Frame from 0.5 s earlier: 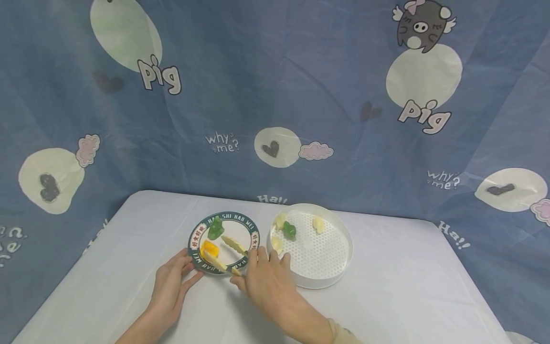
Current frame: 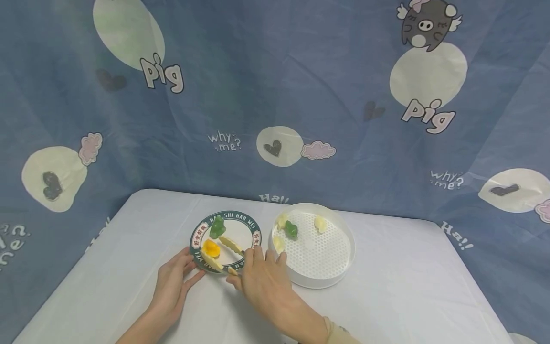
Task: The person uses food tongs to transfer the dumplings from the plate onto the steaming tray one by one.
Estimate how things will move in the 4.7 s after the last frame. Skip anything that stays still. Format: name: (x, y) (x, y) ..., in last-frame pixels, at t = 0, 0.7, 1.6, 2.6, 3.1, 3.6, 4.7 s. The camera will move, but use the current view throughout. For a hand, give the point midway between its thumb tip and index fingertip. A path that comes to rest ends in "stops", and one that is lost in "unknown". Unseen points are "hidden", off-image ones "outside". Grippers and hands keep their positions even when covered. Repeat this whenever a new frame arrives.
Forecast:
yellow-tipped food tongs: (229, 259) (227, 260) (227, 260) (243, 254) (261, 247) (278, 242) (313, 231)
orange-yellow dumpling: (211, 248) (211, 248) (212, 249) (228, 242) (246, 233) (264, 227) (300, 217)
right hand: (233, 264) (232, 265) (232, 267) (248, 262) (265, 258) (280, 253) (313, 248)

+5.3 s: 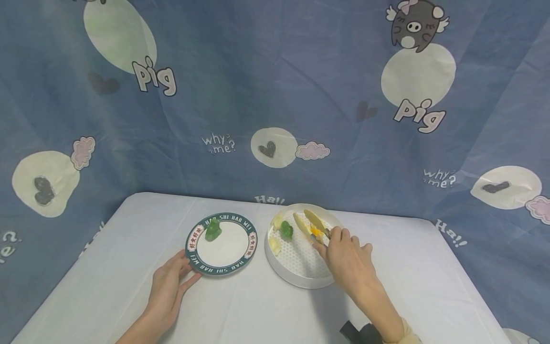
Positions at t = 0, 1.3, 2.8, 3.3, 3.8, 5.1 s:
yellow-tipped food tongs: (315, 229) (290, 234) (239, 241) (231, 240) (223, 242) (225, 244)
right hand: (315, 245) (292, 246) (242, 252) (233, 248) (226, 248) (229, 250)

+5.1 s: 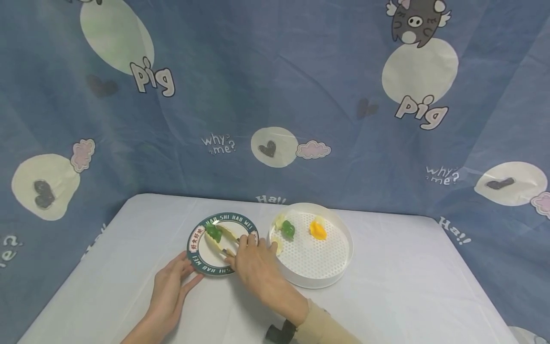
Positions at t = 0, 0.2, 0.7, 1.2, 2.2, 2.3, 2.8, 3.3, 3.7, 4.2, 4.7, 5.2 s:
yellow-tipped food tongs: (226, 245) (230, 245) (242, 243) (257, 242) (288, 237) (291, 238) (309, 241) (319, 244) (319, 245) (316, 244) (302, 243) (289, 242)
green dumpling: (213, 231) (217, 232) (228, 231) (244, 228) (275, 221) (277, 221) (295, 225) (305, 229) (304, 233) (300, 248) stops
right hand: (230, 250) (234, 248) (245, 252) (260, 252) (290, 250) (293, 250) (310, 256) (320, 260) (321, 262) (319, 259) (306, 258) (293, 256)

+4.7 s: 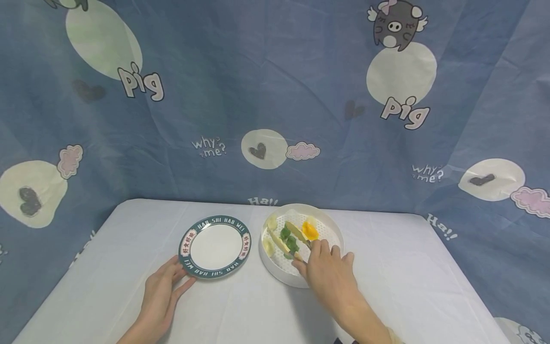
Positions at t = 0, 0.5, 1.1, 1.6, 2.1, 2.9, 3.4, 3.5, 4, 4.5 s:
yellow-tipped food tongs: (293, 243) (280, 242) (249, 257) (239, 259) (235, 260) (236, 266) (238, 271) stops
right hand: (297, 258) (284, 256) (252, 264) (242, 266) (238, 270) (240, 274) (239, 277) (239, 278) (241, 273) (247, 269)

